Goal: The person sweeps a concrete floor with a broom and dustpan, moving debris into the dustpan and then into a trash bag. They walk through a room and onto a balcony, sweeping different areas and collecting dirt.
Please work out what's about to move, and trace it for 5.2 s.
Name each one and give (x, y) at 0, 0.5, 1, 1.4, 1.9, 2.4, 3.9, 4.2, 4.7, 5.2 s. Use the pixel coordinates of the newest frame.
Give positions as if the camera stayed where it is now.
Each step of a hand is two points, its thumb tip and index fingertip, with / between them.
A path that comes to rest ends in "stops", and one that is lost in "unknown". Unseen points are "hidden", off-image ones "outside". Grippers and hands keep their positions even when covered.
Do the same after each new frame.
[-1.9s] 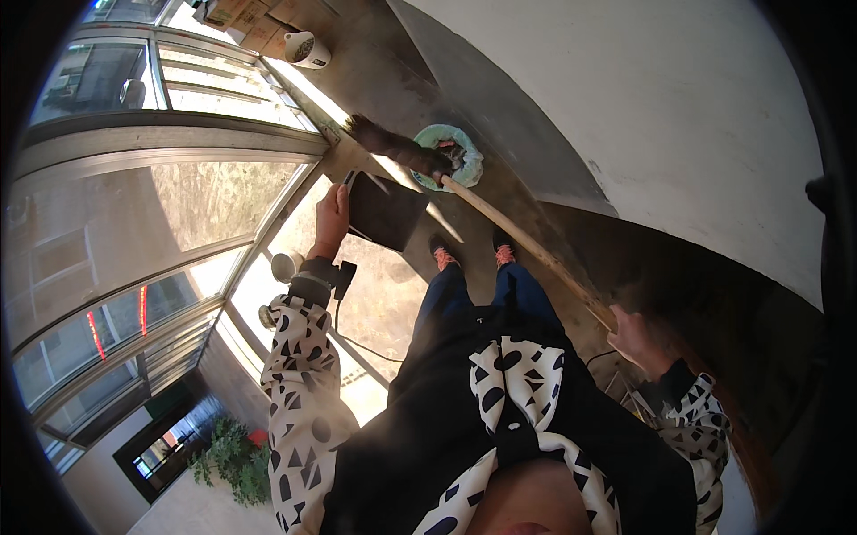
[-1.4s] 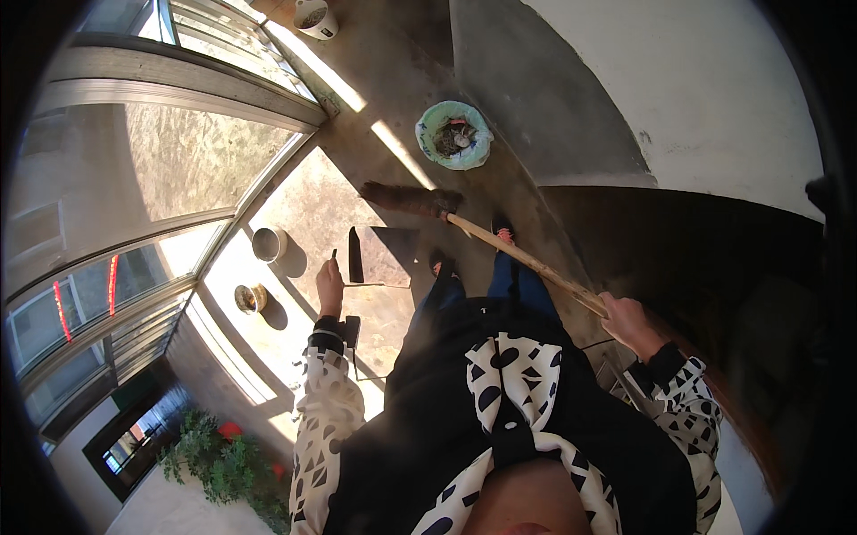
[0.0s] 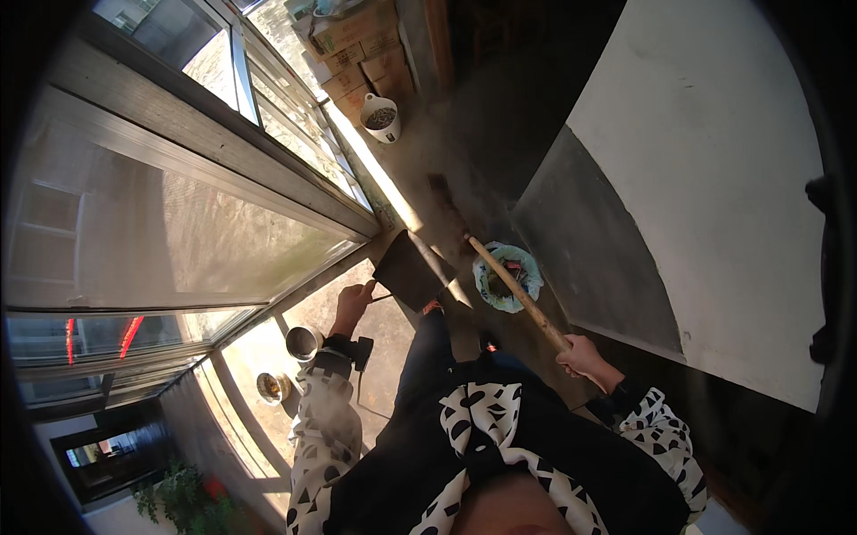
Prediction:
wooden-handled broom: (495, 265) (505, 225) (504, 186) (498, 172) (474, 142) (453, 106) hidden hidden hidden hidden
black dustpan: (411, 270) (420, 171) (433, 123) (434, 103) (428, 97) (418, 85) hidden hidden hidden hidden
left hand: (374, 281)/(369, 301) (410, 175)/(396, 186) (424, 140)/(414, 139) (427, 145)/(423, 143) (431, 137)/(431, 131) (421, 168)/(418, 172) (433, 355)/(438, 347) (470, 392)/(475, 383) (447, 444)/(455, 436) (322, 489)/(329, 485)
right hand: (560, 360)/(558, 344) (538, 341)/(540, 334) (536, 291)/(539, 282) (541, 268)/(540, 251) (547, 180)/(546, 173) (492, 94)/(491, 94) (414, 177)/(414, 177) (367, 252)/(368, 256) (307, 344)/(308, 340) (292, 342)/(294, 344)

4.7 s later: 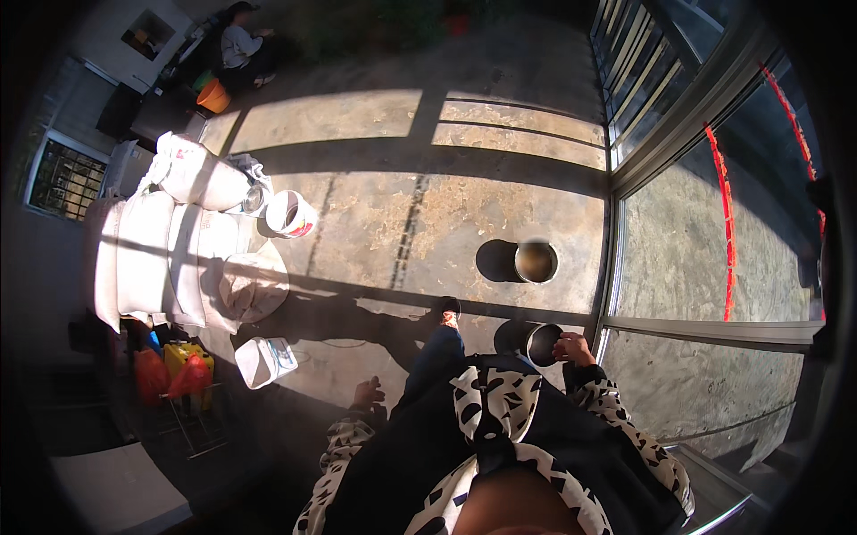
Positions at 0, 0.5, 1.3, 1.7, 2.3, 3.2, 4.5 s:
left hand: (380, 379)/(381, 385) (407, 199)/(406, 209) (458, 78)/(454, 86) (491, 48)/(487, 53) (493, 19)/(491, 23) outside outside
right hand: (558, 344)/(559, 337) (568, 309)/(565, 310) (599, 188)/(594, 188) (608, 121)/(603, 128) (605, 63)/(603, 67) outside outside

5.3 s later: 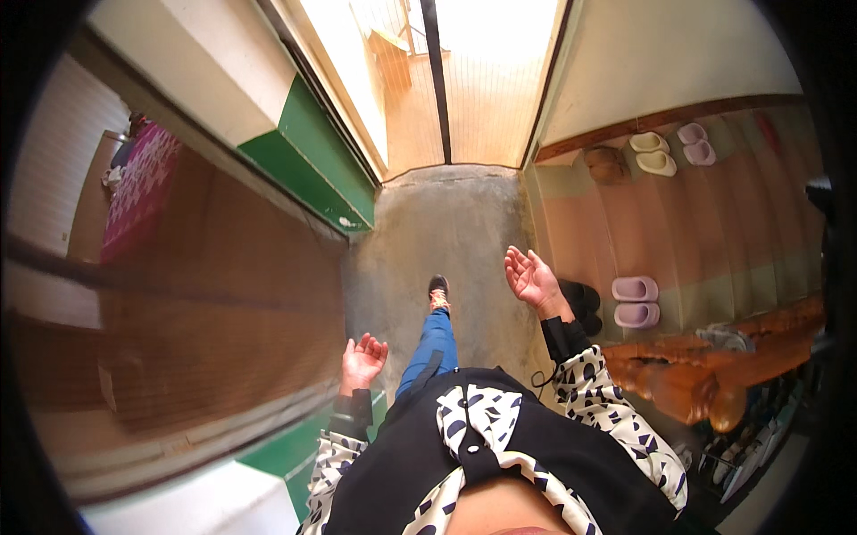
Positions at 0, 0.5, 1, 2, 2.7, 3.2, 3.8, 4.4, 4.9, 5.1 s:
mesh door curtain with black center seam: (441, 83) (441, 83) (461, 158) hidden hidden hidden hidden hidden hidden hidden
left hand: (351, 336)/(367, 334) (439, 245)/(455, 252) (429, 234)/(443, 236) (418, 152)/(428, 150) (451, 107)/(456, 106) (486, 81)/(490, 83) (486, 64)/(489, 62) (518, 42)/(522, 43) (515, 33)/(518, 33) (529, 25)/(532, 26)
right hand: (530, 249)/(515, 247) (536, 213)/(519, 208) (451, 204)/(435, 205) (541, 145)/(539, 137) (532, 114)/(531, 111) (544, 92)/(543, 90) (557, 65)/(555, 62) (571, 57)/(571, 55) (571, 39)/(570, 37) (580, 38)/(579, 36)

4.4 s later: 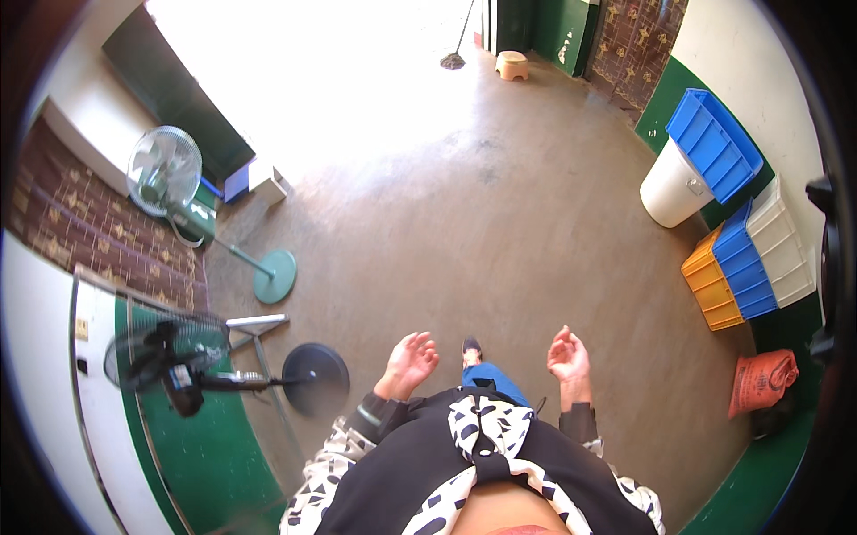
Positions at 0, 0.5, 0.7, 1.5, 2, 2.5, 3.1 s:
left hand: (417, 333)/(428, 335) (381, 240)/(388, 238) (404, 181)/(411, 181) (386, 119)/(391, 117) (427, 57)/(431, 56) (407, 55)/(411, 54) (448, 29)/(451, 31)
right hand: (573, 332)/(571, 325) (537, 209)/(532, 203) (552, 189)/(548, 181) (497, 86)/(492, 83) (523, 77)/(520, 74) (506, 51)/(502, 48) (529, 52)/(527, 49)

